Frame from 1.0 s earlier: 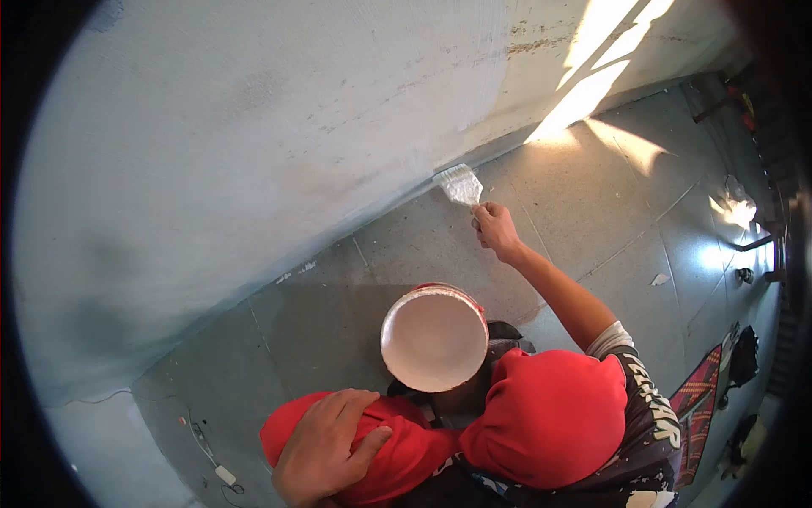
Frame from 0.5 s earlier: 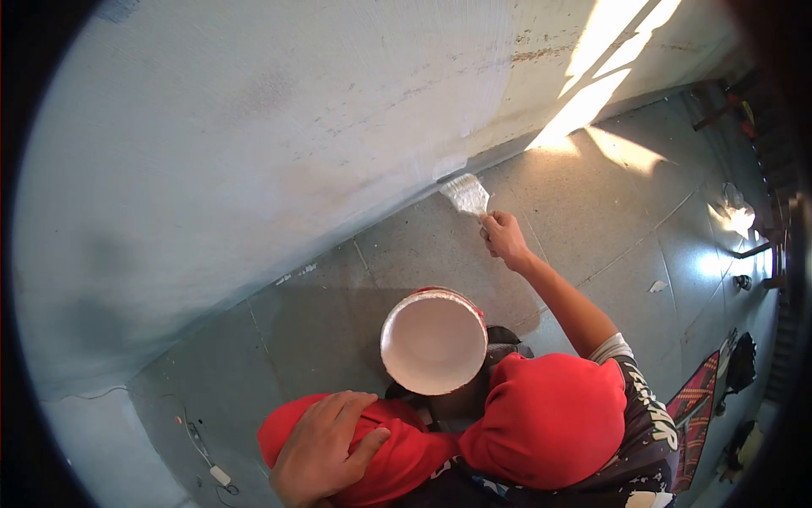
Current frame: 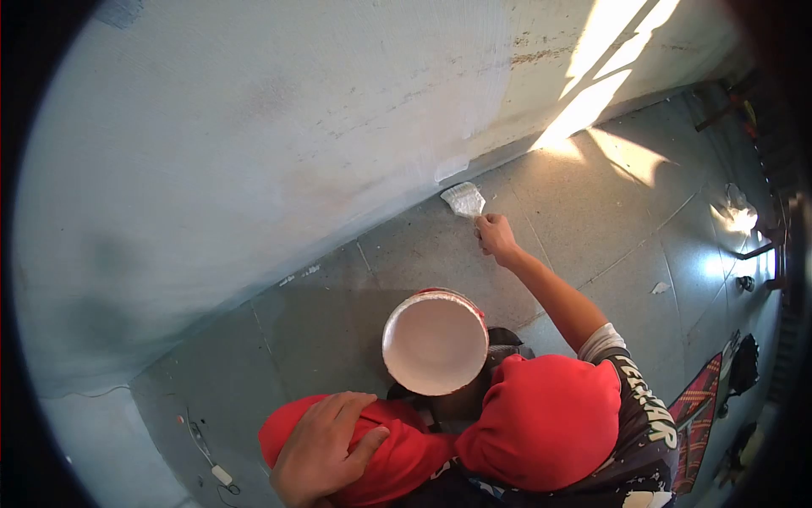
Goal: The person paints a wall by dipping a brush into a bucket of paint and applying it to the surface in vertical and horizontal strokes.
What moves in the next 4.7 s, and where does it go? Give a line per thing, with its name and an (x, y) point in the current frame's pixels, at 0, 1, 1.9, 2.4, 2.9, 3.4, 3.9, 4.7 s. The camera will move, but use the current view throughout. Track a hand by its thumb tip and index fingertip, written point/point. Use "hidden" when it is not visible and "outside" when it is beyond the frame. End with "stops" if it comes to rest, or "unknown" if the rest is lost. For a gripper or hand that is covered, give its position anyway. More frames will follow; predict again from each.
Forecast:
white paint-covered paintbrush: (467, 202) (464, 203) (461, 195) (468, 179) (468, 173) (464, 196) (468, 130) (520, 104)
right hand: (475, 215)/(474, 225) (472, 215)/(473, 227) (470, 211)/(469, 224) (478, 198)/(475, 212) (478, 190)/(477, 204) (474, 208)/(474, 220) (499, 162)/(492, 180) (542, 135)/(536, 155)

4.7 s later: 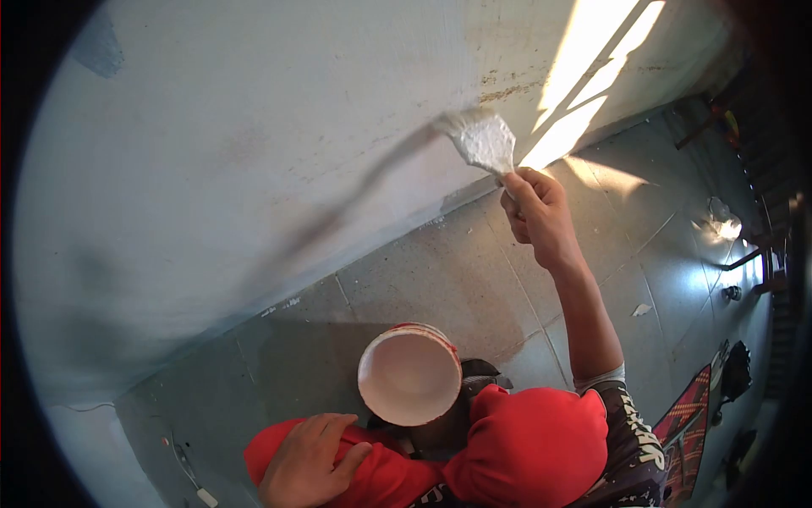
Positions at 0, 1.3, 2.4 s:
white paint-covered paintbrush: (486, 145) (473, 206) (467, 226)
right hand: (508, 174)/(502, 195) (484, 223)/(481, 236) (483, 243)/(488, 247)

